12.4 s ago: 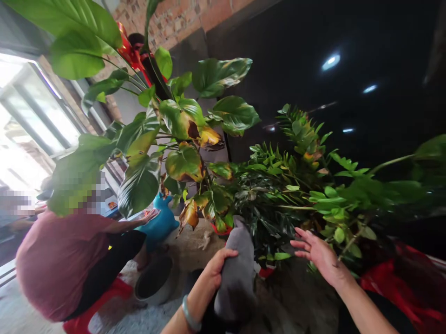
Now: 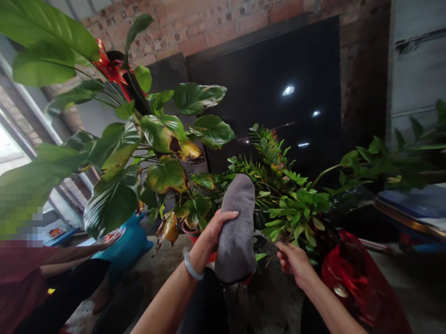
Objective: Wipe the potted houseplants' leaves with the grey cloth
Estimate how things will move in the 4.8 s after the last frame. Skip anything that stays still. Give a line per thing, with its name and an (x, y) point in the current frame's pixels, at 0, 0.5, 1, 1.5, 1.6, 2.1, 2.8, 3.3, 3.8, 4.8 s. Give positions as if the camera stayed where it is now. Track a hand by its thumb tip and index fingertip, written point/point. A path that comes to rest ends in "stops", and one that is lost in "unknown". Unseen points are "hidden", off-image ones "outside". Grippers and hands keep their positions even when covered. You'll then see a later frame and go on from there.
grey cloth: (236, 230) (232, 231) (238, 229) (234, 225) (237, 219) (231, 228) (237, 261) (234, 258) (222, 264) (207, 232)
left hand: (237, 216)/(235, 210) (235, 215)/(233, 209) (244, 216)/(241, 209) (239, 214)/(237, 207) (241, 216)/(239, 211) (232, 214)/(233, 213) (246, 245)/(245, 239) (242, 252)/(240, 244) (218, 241)/(216, 242) (211, 225)/(205, 225)
right hand: (272, 242)/(279, 248) (270, 246)/(271, 254) (270, 242)/(267, 247) (272, 242)/(271, 249) (272, 242)/(270, 249) (273, 243)/(274, 252) (274, 243)/(273, 248) stops

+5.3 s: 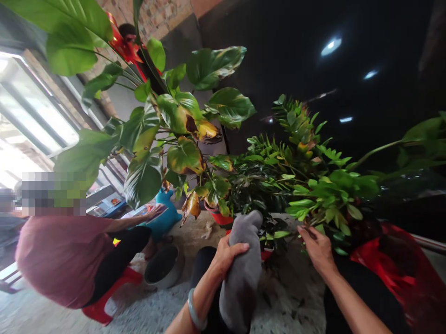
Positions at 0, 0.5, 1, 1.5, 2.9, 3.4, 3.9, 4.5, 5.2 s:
grey cloth: (241, 269) (254, 283) (258, 284) (258, 278) (245, 235) (248, 212) (257, 199) (259, 232) (248, 223)
left hand: (248, 245)/(247, 241) (262, 266)/(263, 256) (268, 273)/(266, 261) (264, 263)/(265, 252) (244, 212)/(243, 214) (250, 207)/(247, 204) (262, 197)/(258, 194) (267, 220)/(264, 216) (252, 219)/(249, 211)

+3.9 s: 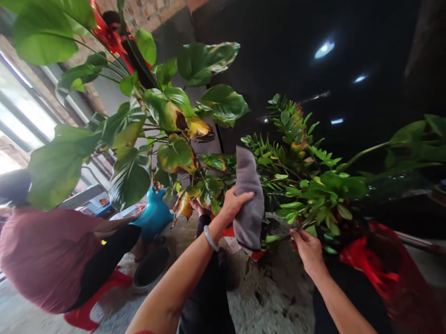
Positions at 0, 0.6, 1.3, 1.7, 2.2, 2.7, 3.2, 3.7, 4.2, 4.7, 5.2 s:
grey cloth: (249, 200) (250, 234) (240, 225) (252, 264) (237, 277) (236, 251) (234, 234) (241, 208) (247, 191) (246, 191) (245, 196)
left hand: (253, 199)/(250, 195) (259, 221)/(256, 217) (243, 221)/(241, 212) (249, 262)/(251, 247) (240, 246)/(238, 243) (241, 234)/(238, 230) (235, 221)/(231, 219) (246, 214)/(242, 208) (253, 197)/(250, 191) (252, 195)/(248, 189) (251, 200)/(247, 193)

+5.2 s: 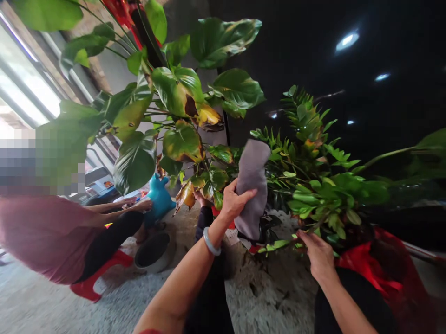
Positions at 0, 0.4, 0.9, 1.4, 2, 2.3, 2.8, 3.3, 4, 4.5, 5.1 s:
grey cloth: (252, 191) (250, 226) (246, 276) (242, 278) (247, 278) (250, 216) (266, 200) (257, 221) (251, 221) (233, 219) (238, 223)
left hand: (258, 195)/(254, 188) (258, 223)/(257, 212) (253, 256)/(249, 247) (246, 242)/(244, 242) (249, 241)/(245, 240) (255, 215)/(250, 208) (269, 200)/(265, 193) (262, 215)/(259, 208) (256, 221)/(253, 215) (230, 206)/(228, 205) (237, 211)/(234, 209)

